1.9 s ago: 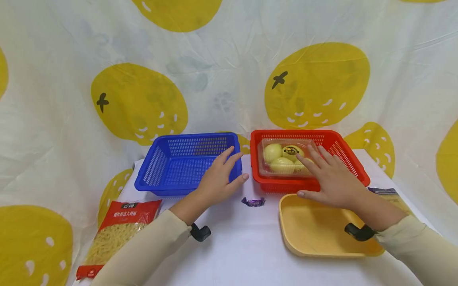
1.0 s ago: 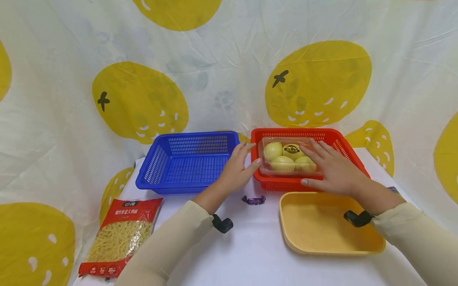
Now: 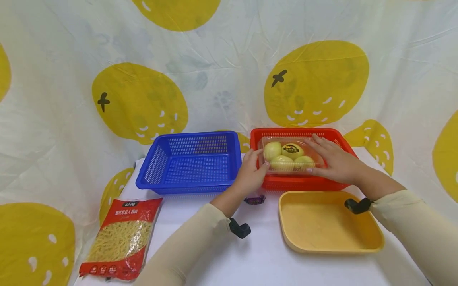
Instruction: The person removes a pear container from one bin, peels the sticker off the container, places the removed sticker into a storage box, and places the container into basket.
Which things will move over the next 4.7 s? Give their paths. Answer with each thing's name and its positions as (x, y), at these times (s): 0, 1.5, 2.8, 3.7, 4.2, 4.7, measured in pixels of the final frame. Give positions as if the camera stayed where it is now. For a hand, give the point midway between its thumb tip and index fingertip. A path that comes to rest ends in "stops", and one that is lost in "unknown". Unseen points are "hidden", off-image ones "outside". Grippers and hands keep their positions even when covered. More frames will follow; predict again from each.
left hand: (270, 156) (271, 168) stops
right hand: (311, 156) (321, 135) (318, 138) stops

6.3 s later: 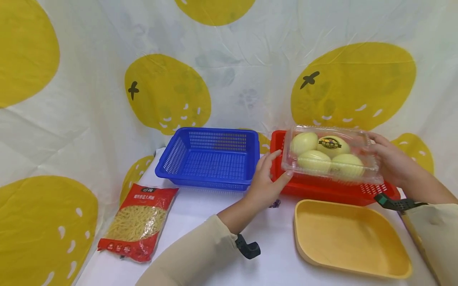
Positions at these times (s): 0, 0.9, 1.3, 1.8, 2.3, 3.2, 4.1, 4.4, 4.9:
clear plastic container of pears: (331, 154) (324, 176) (313, 190) (291, 206) (269, 221) (228, 228) (209, 232) stops
black and gold sticker: (330, 143) (325, 163) (314, 176) (293, 193) (270, 209) (228, 217) (210, 222) stops
left hand: (292, 160) (274, 174) (261, 188) (241, 204) (221, 217) (191, 223) (176, 228) stops

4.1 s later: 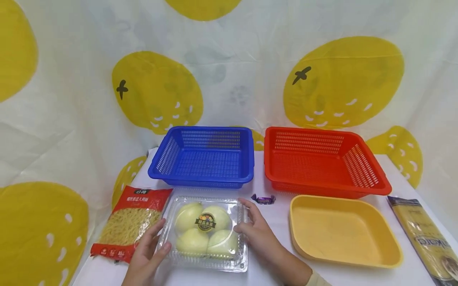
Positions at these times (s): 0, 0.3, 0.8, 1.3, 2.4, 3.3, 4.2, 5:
black and gold sticker: (205, 222) (206, 222) (206, 222) (204, 223) (202, 224) (201, 227) (214, 221) (247, 218)
right hand: (241, 214) (242, 212) (230, 208) (213, 224) (209, 216) (206, 220) (223, 215) (255, 212)

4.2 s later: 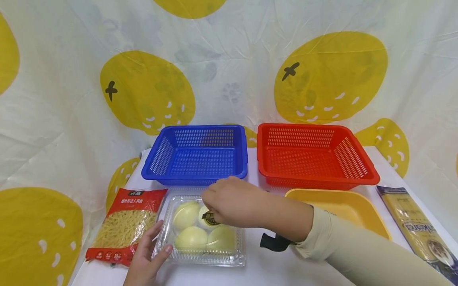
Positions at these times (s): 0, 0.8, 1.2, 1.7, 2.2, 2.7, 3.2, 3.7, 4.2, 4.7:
black and gold sticker: (210, 218) (242, 213) (258, 213) (286, 211) (311, 213) (324, 225) (325, 230) stops
right hand: (218, 212) (250, 207) (265, 209) (291, 207) (316, 211) (328, 219) (332, 223) (328, 227) (326, 226) (321, 222)

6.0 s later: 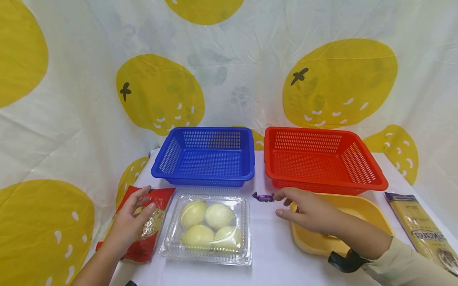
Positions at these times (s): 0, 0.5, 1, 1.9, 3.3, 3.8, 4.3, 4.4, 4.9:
clear plastic container of pears: (208, 227) (208, 227) (208, 227) (208, 227) (222, 229) (233, 212) (230, 184) (230, 177) (224, 158)
left hand: (156, 194) (157, 182) (159, 173) (163, 167) stops
right hand: (278, 209) (259, 211) (250, 215) (243, 208) (254, 207) (269, 189) (268, 163) (266, 157) (259, 138)

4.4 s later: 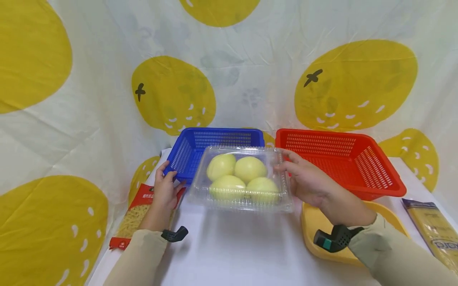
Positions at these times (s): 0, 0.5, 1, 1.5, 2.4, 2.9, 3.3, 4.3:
clear plastic container of pears: (241, 178) (235, 159) (228, 151) (223, 152) (218, 153) (214, 151) (210, 151) (209, 150)
right hand: (279, 159) (271, 139) (261, 134) (251, 135) (245, 138) (242, 138) (239, 138) (238, 139)

